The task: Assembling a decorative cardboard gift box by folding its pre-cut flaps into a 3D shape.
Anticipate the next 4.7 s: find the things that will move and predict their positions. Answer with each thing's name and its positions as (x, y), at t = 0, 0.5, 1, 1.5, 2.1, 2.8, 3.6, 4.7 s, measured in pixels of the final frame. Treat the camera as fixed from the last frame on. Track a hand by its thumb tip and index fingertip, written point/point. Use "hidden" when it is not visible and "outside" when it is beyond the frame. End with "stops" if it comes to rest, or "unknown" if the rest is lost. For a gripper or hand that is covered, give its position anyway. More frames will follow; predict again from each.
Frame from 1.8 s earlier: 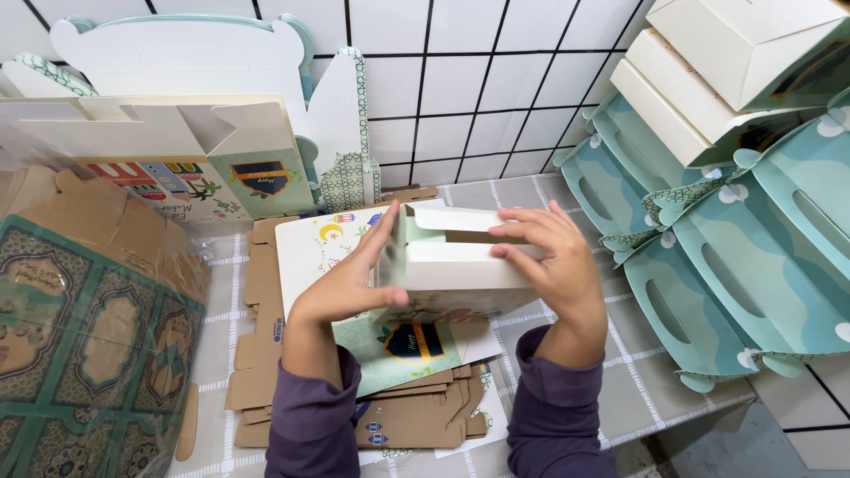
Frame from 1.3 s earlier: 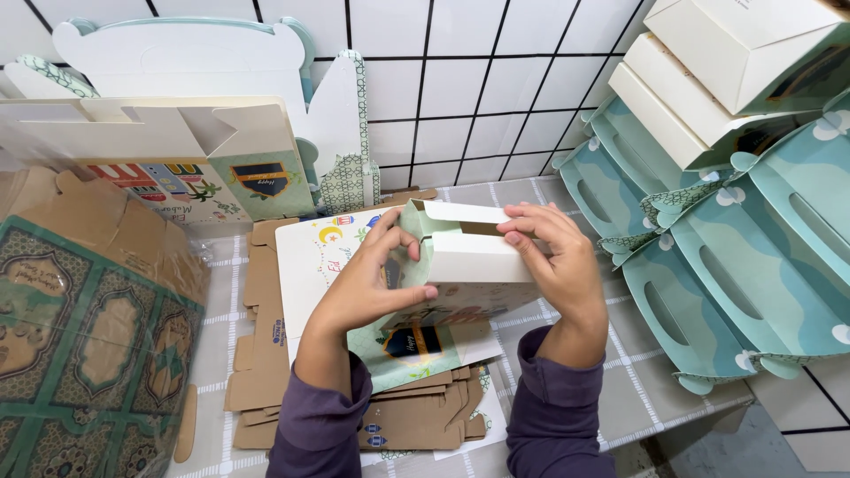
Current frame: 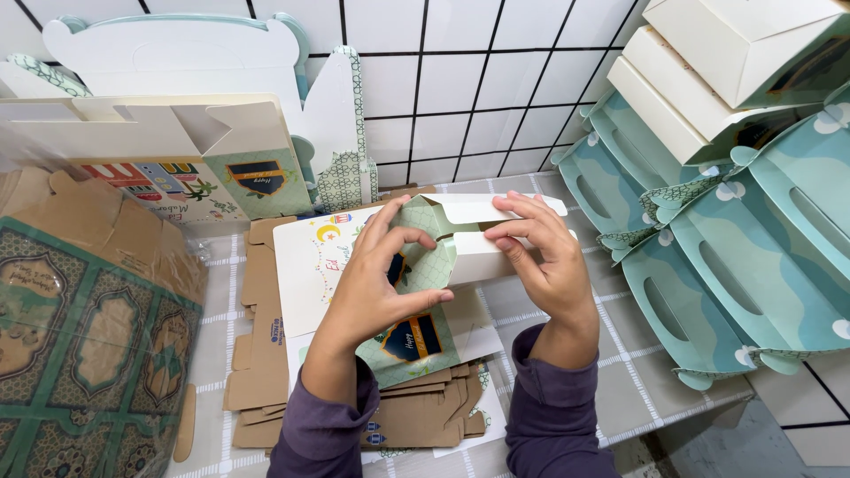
white and green Eid Mubarak gift box: (465, 255) (467, 255) (465, 257) (463, 257) (469, 266) (476, 273) (472, 271) (468, 269)
left hand: (455, 297)/(433, 247) (452, 296)/(434, 245) (446, 301)/(433, 250) (451, 301)/(437, 246) (454, 321)/(446, 265) (469, 336)/(460, 269) (463, 320)/(453, 264) (460, 311)/(447, 256)
right hand: (498, 237)/(487, 234) (473, 263)/(477, 239) (462, 268)/(464, 250) (466, 264)/(465, 248) (482, 254)/(485, 238) (481, 267)/(495, 249) (474, 286)/(486, 254) (468, 268)/(474, 257)

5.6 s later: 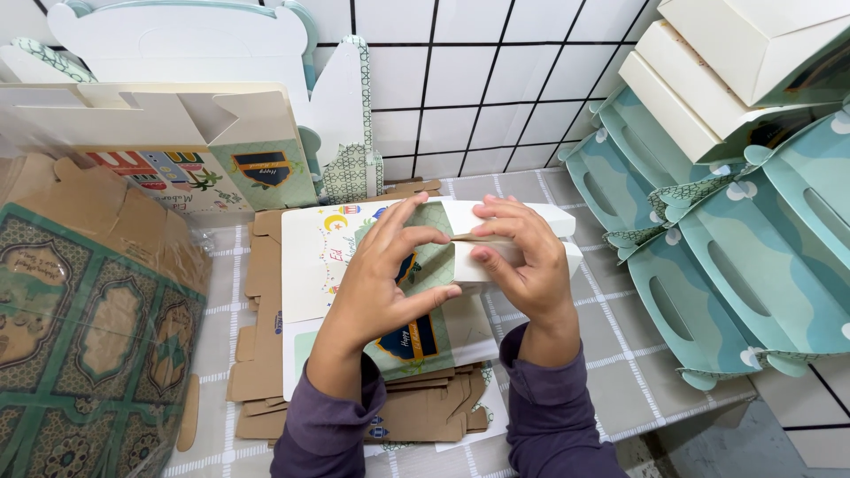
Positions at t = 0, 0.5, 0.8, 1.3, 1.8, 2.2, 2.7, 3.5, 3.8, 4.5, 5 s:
white and green Eid Mubarak gift box: (471, 254) (470, 253) (439, 244) (407, 243) (391, 243) (387, 245) (368, 248) stops
left hand: (459, 290)/(448, 238) (456, 290)/(445, 242) (397, 261)/(383, 216) (354, 246)/(349, 180) (315, 208)/(328, 195) (436, 263)/(411, 226) (405, 279)/(384, 230) (379, 276)/(352, 224) (380, 275)/(353, 229) (381, 275)/(358, 227) (383, 271)/(363, 217)
right hand: (471, 248)/(475, 235) (463, 262)/(473, 231) (471, 231)/(478, 197) (438, 229)/(445, 206) (424, 255)/(429, 202) (414, 276)/(428, 195) (439, 300)/(457, 225) (404, 295)/(427, 250) (406, 297)/(433, 237) (407, 295)/(430, 214) (408, 292)/(424, 228)

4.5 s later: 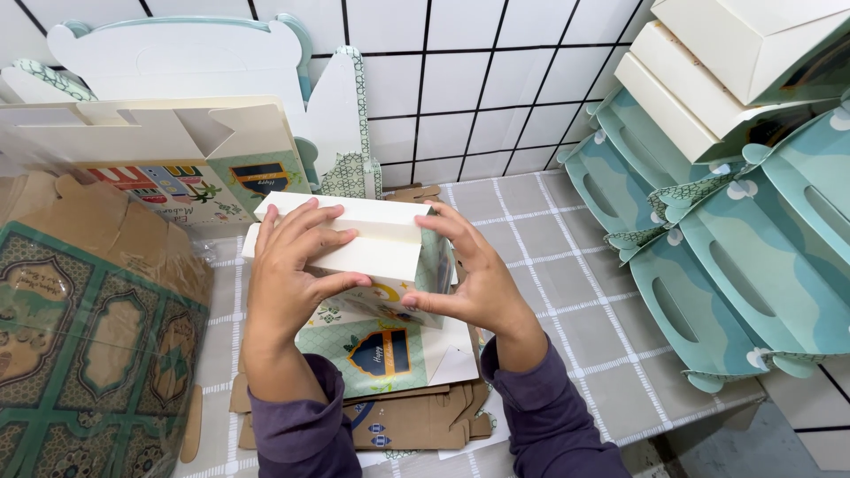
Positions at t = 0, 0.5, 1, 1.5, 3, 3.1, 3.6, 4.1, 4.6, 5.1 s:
white and green Eid Mubarak gift box: (359, 258) (358, 257) (359, 256) (385, 245) (399, 245) (414, 244) (436, 240) (411, 261) (392, 268) (388, 270)
left hand: (376, 283)/(352, 236) (377, 279)/(357, 226) (379, 276)/(357, 224) (349, 245)/(317, 211) (371, 247)/(330, 204) (390, 251)/(332, 191) (449, 270)/(414, 214) (387, 247)/(374, 204) (353, 243)/(344, 228) (348, 236)/(348, 226)
right hand: (402, 303)/(423, 221) (403, 300)/(417, 235) (404, 297)/(425, 222) (452, 258)/(461, 213) (456, 237)/(454, 201) (470, 240)/(469, 201) (450, 274)/(463, 188) (434, 274)/(434, 222) (408, 275)/(415, 241) (411, 283)/(411, 244)

